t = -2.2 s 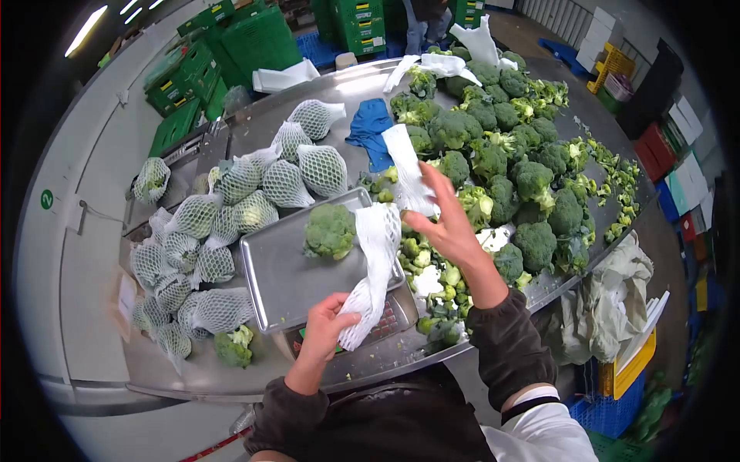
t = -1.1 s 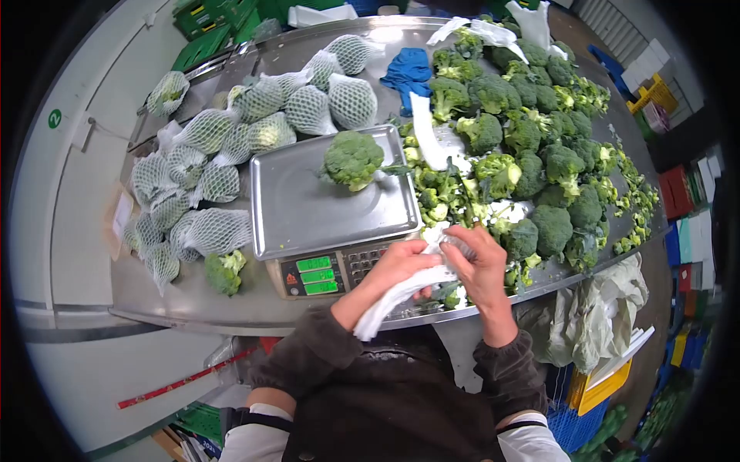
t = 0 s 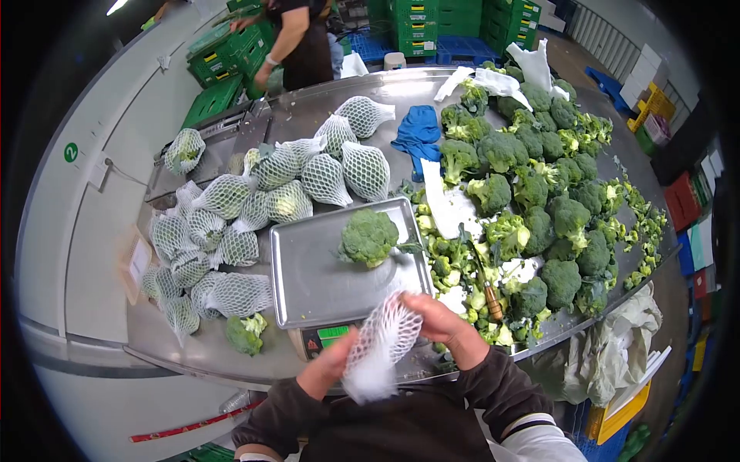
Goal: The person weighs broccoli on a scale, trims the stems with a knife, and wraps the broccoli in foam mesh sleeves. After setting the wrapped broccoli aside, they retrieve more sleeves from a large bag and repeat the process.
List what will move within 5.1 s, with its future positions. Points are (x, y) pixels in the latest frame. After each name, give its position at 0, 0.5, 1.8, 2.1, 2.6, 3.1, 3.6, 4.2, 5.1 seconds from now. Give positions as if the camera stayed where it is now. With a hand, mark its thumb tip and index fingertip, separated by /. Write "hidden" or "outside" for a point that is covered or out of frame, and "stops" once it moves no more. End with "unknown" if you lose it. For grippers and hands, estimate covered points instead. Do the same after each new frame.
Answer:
white foam mesh sleeve: (382, 344) (359, 243) (254, 215) (239, 153) (251, 147) (325, 124) stops
broccoli head: (369, 237) (369, 237) (257, 218) (238, 154) (247, 150) (303, 116) stops
leafy broccoli head: (530, 297) (530, 297) (530, 297) (530, 297) (530, 291) (500, 282) (343, 267) (336, 283) (414, 306)
curved knife with wooden handle: (486, 286) (486, 286) (486, 286) (486, 286) (486, 286) (487, 283) (488, 280) (515, 275) (446, 329)
left hand: (355, 328)/(374, 333) (325, 239)/(335, 240) (225, 233)/(236, 213) (217, 152)/(225, 156) (242, 170)/(235, 167) (418, 292)/(422, 275) (351, 274)/(327, 247) (300, 291)/(278, 249) (410, 304)/(403, 282)
right hand: (401, 297)/(381, 304) (394, 229)/(395, 218) (362, 301)/(357, 299) (398, 306)/(393, 304) (521, 299)/(550, 284) (525, 288)/(510, 279) (486, 294)/(496, 290) (512, 294)/(515, 285) (441, 343)/(448, 330)

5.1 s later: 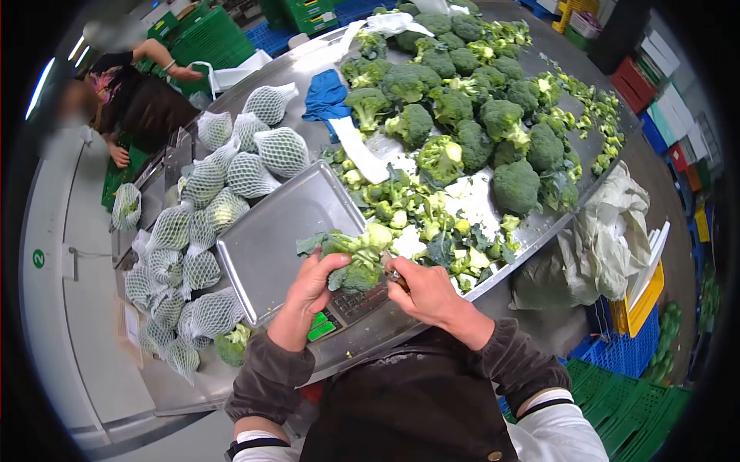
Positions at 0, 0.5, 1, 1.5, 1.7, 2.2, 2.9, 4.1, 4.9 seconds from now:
leafy broccoli head: (355, 259) (361, 221) (364, 233) (370, 229) (387, 230) (380, 221) (406, 211) (398, 204) (419, 208)
curved knife with wooden handle: (390, 270) (446, 242) (431, 245) (464, 239) (453, 236) (453, 242) (464, 220) (455, 200) (469, 198)
left hand: (345, 257)/(340, 239) (361, 232)/(355, 200) (379, 268)/(351, 206) (389, 255)/(357, 202) (400, 262)/(378, 217) (395, 248)/(368, 195) (407, 239)/(407, 178) (384, 181)/(395, 185) (410, 188)/(410, 192)
right hand: (392, 286)/(394, 271) (456, 263)/(460, 257) (457, 258)/(462, 250) (471, 252)/(479, 251) (471, 246)/(479, 242) (474, 249)/(480, 244) (484, 225)/(490, 216) (462, 210)/(473, 209) (460, 203)/(461, 198)

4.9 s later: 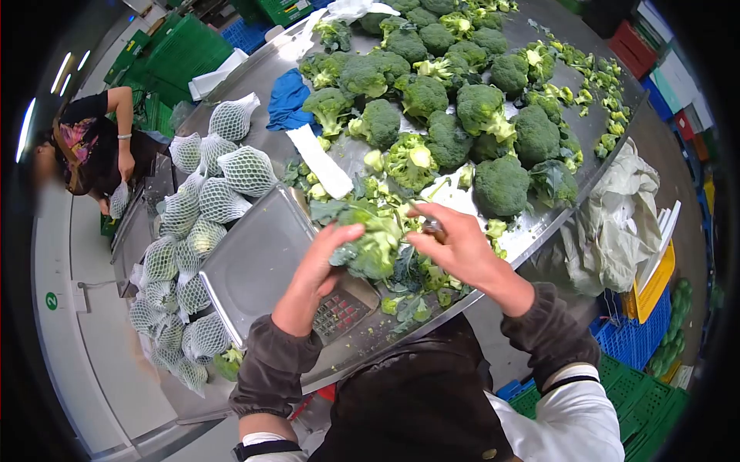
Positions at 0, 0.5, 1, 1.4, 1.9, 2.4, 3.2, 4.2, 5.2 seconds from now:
leafy broccoli head: (370, 240) (379, 283) (327, 267) (350, 270) (346, 281) (343, 295) (386, 257) stops
large broccoli head: (501, 186) (501, 186) (501, 186) (501, 186) (501, 186) (501, 186) (472, 199) (245, 291) (275, 295)
curved knife with wooden handle: (428, 225) (394, 235) (425, 235) (366, 272) (360, 290) (432, 244) (419, 223) (431, 205) (359, 307)
left hand: (353, 224)/(363, 218) (369, 276)/(374, 260) (288, 255)/(327, 239) (324, 265)/(344, 251) (322, 278)/(340, 265) (330, 305)/(335, 272) (421, 285)/(391, 223) (210, 308)/(184, 289) (253, 321)/(258, 273)
right hand: (412, 237)/(418, 225) (382, 248)/(395, 244) (417, 249)/(436, 244) (385, 282)/(411, 267) (384, 296)/(410, 279) (437, 243)/(445, 249) (454, 241)/(496, 189) (434, 233)/(444, 220) (386, 322)/(389, 309)

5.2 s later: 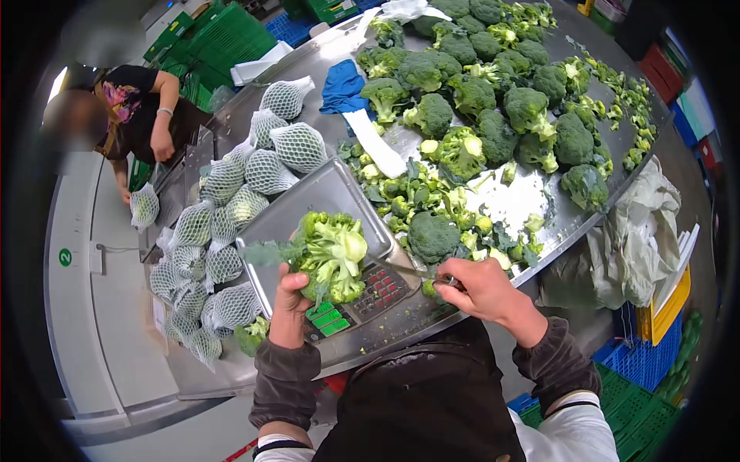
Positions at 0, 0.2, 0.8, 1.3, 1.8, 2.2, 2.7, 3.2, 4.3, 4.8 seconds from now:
white foam mesh sleeve: (373, 144) (373, 144) (373, 144) (373, 144) (373, 144) (373, 144) (373, 144) (373, 144) (416, 289) (433, 331)
large broccoli head: (328, 255) (338, 250) (362, 233) (421, 208) (445, 162) (439, 162) (304, 215) (294, 255) (303, 263) (303, 263)
curved knife with wooden handle: (414, 273) (422, 269) (432, 257) (457, 235) (478, 191) (470, 192) (489, 203) (478, 195) (492, 204) (492, 204)
left hand: (303, 276)/(311, 234) (323, 277)/(313, 221) (363, 252)/(349, 205) (425, 238)/(412, 177) (453, 186)/(434, 133) (436, 154)/(429, 145) (306, 229)/(280, 189) (298, 282)/(273, 233) (416, 254)/(437, 255) (391, 273)/(388, 257)
right hand: (442, 287)/(445, 274) (445, 286)/(460, 275) (452, 260)/(474, 254) (487, 234)/(510, 215) (479, 195)/(507, 194) (486, 194)/(506, 193) (522, 198)/(527, 183) (487, 199)/(492, 181) (420, 217)/(421, 200) (390, 254)/(379, 239)

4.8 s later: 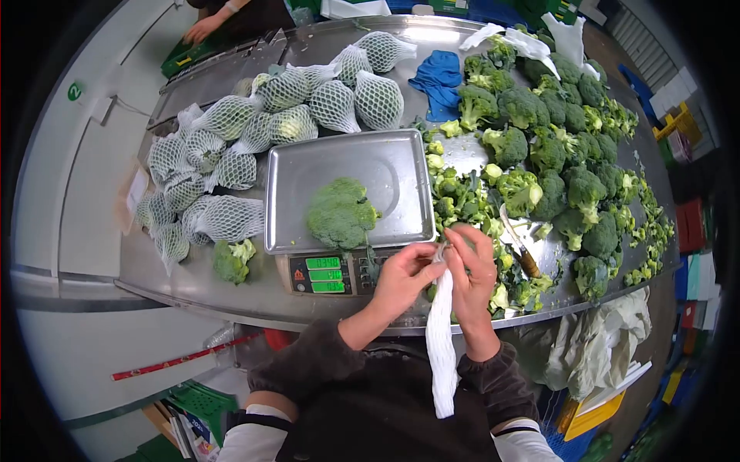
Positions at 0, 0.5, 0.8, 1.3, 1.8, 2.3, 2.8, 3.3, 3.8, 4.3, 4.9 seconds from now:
white foam mesh sleeve: (441, 335) (383, 325) (355, 263) (309, 292) (335, 234) (274, 91) (279, 87) stops
large broccoli head: (341, 213) (341, 213) (341, 213) (321, 261) (342, 233) (273, 93) (279, 87) stops
broccoli head: (523, 109) (523, 109) (523, 109) (523, 109) (523, 109) (523, 109) (517, 102) (350, 184) (347, 200) stops
left hand: (440, 266)/(441, 249) (359, 300)/(384, 304) (306, 253)/(308, 246) (300, 222)/(338, 220) (307, 215)/(330, 203) (242, 105)/(259, 109) (307, 124)/(302, 117) (358, 203)/(326, 164) (276, 210)/(258, 186) (312, 195)/(299, 166) (277, 206)/(261, 183)
right hand: (452, 249)/(451, 231) (401, 260)/(380, 270) (382, 241)/(381, 222) (364, 273)/(356, 271) (379, 234)/(359, 239) (494, 189)/(495, 181) (522, 115)/(530, 88) (378, 191)/(378, 144) (529, 242)/(515, 247) (518, 331)/(504, 337) (514, 325)/(517, 322)

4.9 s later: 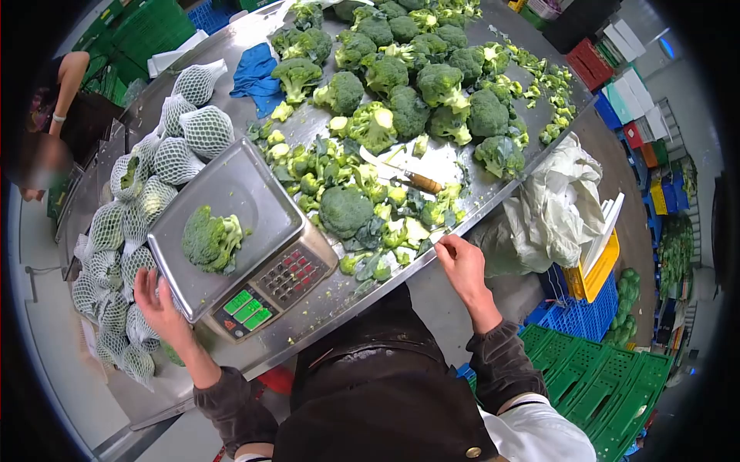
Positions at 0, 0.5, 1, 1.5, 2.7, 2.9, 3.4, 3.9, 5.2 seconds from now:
broccoli head: (214, 239) (214, 239) (214, 239) (214, 239) (214, 239) (214, 239) (207, 218) (233, 232) (254, 223)
small broccoli floret: hidden (430, 215) (351, 228) (362, 231) (334, 213) (315, 214) (293, 209) (309, 198) (255, 206)
curved knife with wooden handle: (405, 174) (405, 174) (388, 169) (371, 230) (389, 200) stops
left hand: (160, 282)/(141, 272) (422, 241)/(411, 194) (335, 223)/(357, 221) (338, 227)/(376, 220) (323, 247)/(318, 229) (205, 253)/(172, 237) (181, 207)/(180, 199) (196, 216)/(215, 209) (234, 197)/(234, 190)
right hand: (439, 249)/(441, 244) (449, 214)/(441, 202) (414, 182)/(410, 169) (401, 231)/(407, 217) (338, 225)/(329, 195) (320, 206)/(310, 202) (296, 193)/(283, 192) (317, 175)/(294, 185) (259, 215)/(244, 184)

